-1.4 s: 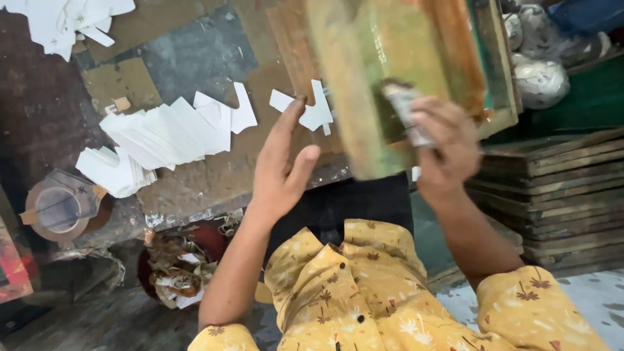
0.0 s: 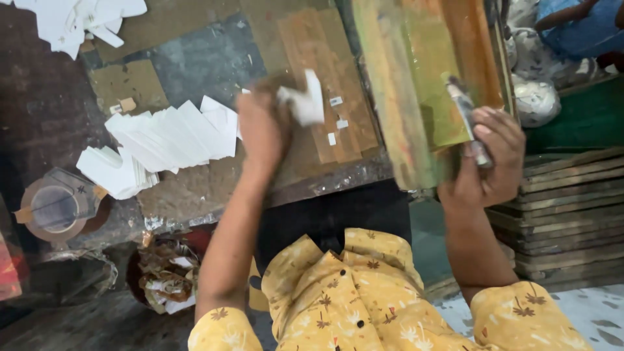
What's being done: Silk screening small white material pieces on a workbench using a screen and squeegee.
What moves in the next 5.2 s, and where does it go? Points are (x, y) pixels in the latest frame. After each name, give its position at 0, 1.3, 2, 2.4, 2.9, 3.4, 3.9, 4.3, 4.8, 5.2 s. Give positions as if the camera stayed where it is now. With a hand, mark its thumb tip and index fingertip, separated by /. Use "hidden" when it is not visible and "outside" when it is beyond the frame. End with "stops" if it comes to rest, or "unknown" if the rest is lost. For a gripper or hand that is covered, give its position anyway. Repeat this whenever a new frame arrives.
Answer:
wooden silk screen frame: (434, 83) (411, 87) (387, 81) (412, 87) (443, 83) stops
small white squeegee: (468, 121) (392, 127) (340, 154) (422, 122) (476, 111) (475, 108) (479, 110) stops
white V-shaped piece: hidden hidden hidden hidden hidden (284, 113) (251, 112) (258, 114) (266, 105) (295, 111)
white V-shaped piece: hidden hidden hidden hidden hidden (263, 122) (242, 122) (247, 123) (253, 117) (259, 113)
left hand: (282, 101)/(265, 84) (332, 156)/(314, 114) (318, 158)/(290, 134) (295, 124)/(273, 97) (252, 137)/(203, 123) (332, 145)/(306, 111) (315, 151)/(290, 119) (324, 151)/(295, 120) (281, 130)/(279, 119) (345, 148)/(321, 109)
right hand: (471, 139)/(480, 127) (409, 144)/(398, 131) (357, 170)/(340, 158) (431, 144)/(428, 130) (478, 133)/(487, 118) (482, 126)/(489, 112) (485, 125)/(492, 112) stops

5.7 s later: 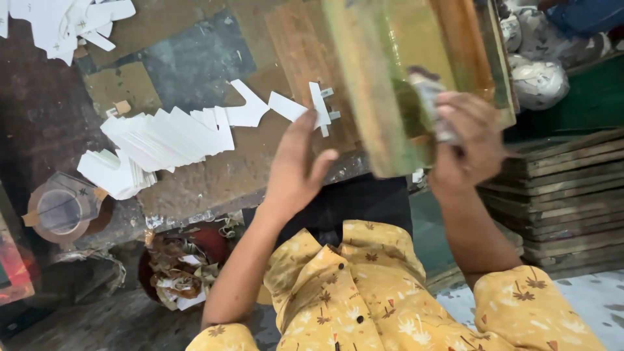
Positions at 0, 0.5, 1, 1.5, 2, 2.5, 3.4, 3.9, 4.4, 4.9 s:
wooden silk screen frame: (417, 78) (376, 80) (378, 82) (421, 82) (418, 82) (422, 86) (377, 77) (400, 84) (422, 81) (421, 83)
small white squeegee: (433, 105) (334, 140) (343, 144) (458, 111) (453, 104) (456, 109) (333, 147) (415, 118) (457, 106) (457, 102)
white V-shaped piece: (304, 111) (272, 108) (272, 108) (288, 88) hidden hidden hidden hidden hidden hidden
white V-shaped piece: (248, 111) (248, 111) (248, 111) (267, 115) (284, 118) (305, 120) (274, 105) (274, 105) hidden hidden
white V-shaped piece: hidden hidden hidden hidden hidden hidden hidden hidden (218, 133) (288, 104)
left hand: (333, 155)/(310, 114) (311, 165)/(280, 140) (315, 169)/(292, 136) (263, 94)/(243, 80) (332, 155)/(303, 121) (352, 170)/(327, 125) (310, 157)/(283, 136) (287, 123)/(267, 103) (280, 152)/(236, 131) (343, 139)/(316, 101)
right hand: (441, 127)/(439, 108) (350, 149)/(333, 141) (365, 163)/(348, 149) (461, 133)/(469, 116) (460, 123)/(465, 107) (460, 125)/(464, 110) (347, 166)/(331, 154) (424, 138)/(421, 125) (462, 128)/(470, 110) (464, 122)/(471, 106)

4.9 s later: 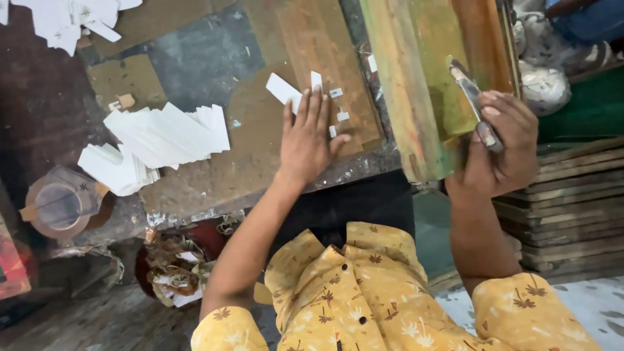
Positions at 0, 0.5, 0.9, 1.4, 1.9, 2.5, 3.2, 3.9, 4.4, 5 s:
wooden silk screen frame: (439, 83) (409, 82) (414, 85) (455, 83) (387, 79) (388, 78) (409, 80) (440, 83) stops
small white squeegee: (475, 104) (389, 124) (412, 126) (496, 102) (400, 108) (336, 124) (441, 115) (478, 101) (487, 101) (477, 102)
white V-shaped piece: (298, 98) (306, 108) (306, 108) (311, 110) (282, 101) (282, 101) (308, 118) hidden hidden hidden
white V-shaped piece: hidden hidden hidden hidden hidden hidden hidden hidden (287, 122) (318, 112)
left hand: (351, 137)/(325, 97) (322, 151)/(303, 111) (328, 165)/(319, 125) (357, 162)/(338, 116) (305, 148)/(292, 129) (316, 154)/(290, 131) (286, 114)/(270, 100) (302, 153)/(259, 128) (345, 160)/(313, 122) (363, 168)/(339, 122)
right hand: (480, 125)/(489, 109) (405, 139)/(395, 129) (421, 140)/(423, 128) (502, 124)/(512, 105) (395, 119)/(393, 100) (350, 145)/(335, 133) (446, 137)/(450, 122) (486, 122)/(494, 105) (492, 122)/(500, 105) (482, 120)/(490, 104)

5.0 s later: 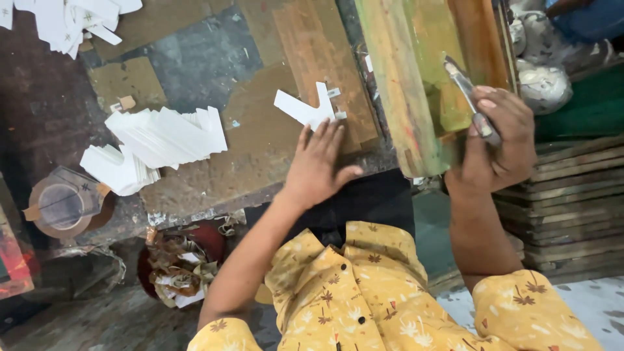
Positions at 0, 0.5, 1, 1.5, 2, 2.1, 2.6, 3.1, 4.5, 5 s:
wooden silk screen frame: (436, 80) (436, 81) (407, 78) (385, 77) (398, 83) (406, 85) (447, 79) (445, 85) (383, 76) (409, 82)
small white squeegee: (470, 99) (466, 93) (386, 117) (330, 117) (383, 132) (415, 117) (484, 107) (481, 102) (337, 151) (440, 112)
white V-shaped piece: (311, 111) (307, 106) (281, 114) (281, 114) (281, 114) (281, 114) hidden hidden hidden hidden
white V-shaped piece: hidden hidden hidden hidden hidden hidden (211, 129) (297, 99) (278, 103) (305, 118)
left hand: (360, 168)/(335, 121) (352, 151)/(331, 109) (325, 151)/(307, 107) (316, 158)/(286, 134) (313, 149)/(301, 121) (294, 121)/(280, 101) (259, 143)/(214, 126) (345, 142)/(321, 102) (317, 155)/(286, 131) (281, 113)/(263, 97)
right hand: (476, 117)/(484, 101) (472, 110)/(479, 95) (405, 134)/(393, 119) (347, 138)/(331, 126) (400, 147)/(390, 133) (425, 140)/(421, 126) (491, 129)/(500, 111) (488, 122)/(497, 107) (356, 166)/(337, 154) (448, 130)/(456, 119)

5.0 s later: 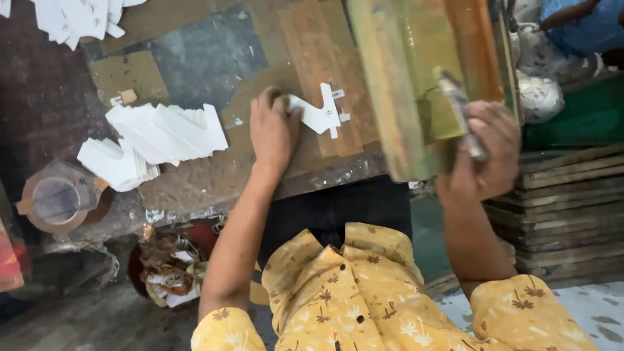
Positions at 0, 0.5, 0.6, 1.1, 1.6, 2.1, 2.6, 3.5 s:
wooden silk screen frame: (431, 83) (466, 86) (466, 86) (469, 86) (469, 87) (403, 81) (401, 81) (518, 82)
small white squeegee: (460, 115) (503, 111) (502, 108) (506, 107) (506, 105) (373, 142) (345, 128) (567, 136)
white V-shaped piece: hidden (222, 124) (222, 124) (299, 119) (324, 104) (293, 95) (293, 95) (285, 90)
left hand: (295, 108)/(278, 90) (304, 150)/(265, 127) (306, 150)/(267, 124) (353, 159)/(320, 124) (375, 156)/(352, 108) (325, 148)/(310, 122) (325, 156)/(298, 130) (255, 92)/(237, 82)
right hand: (467, 133)/(477, 123) (508, 132)/(519, 115) (505, 132)/(516, 114) (511, 127)/(520, 111) (510, 123)/(518, 111) (391, 158)/(376, 146) (360, 148)/(344, 134) (575, 153)/(575, 141)

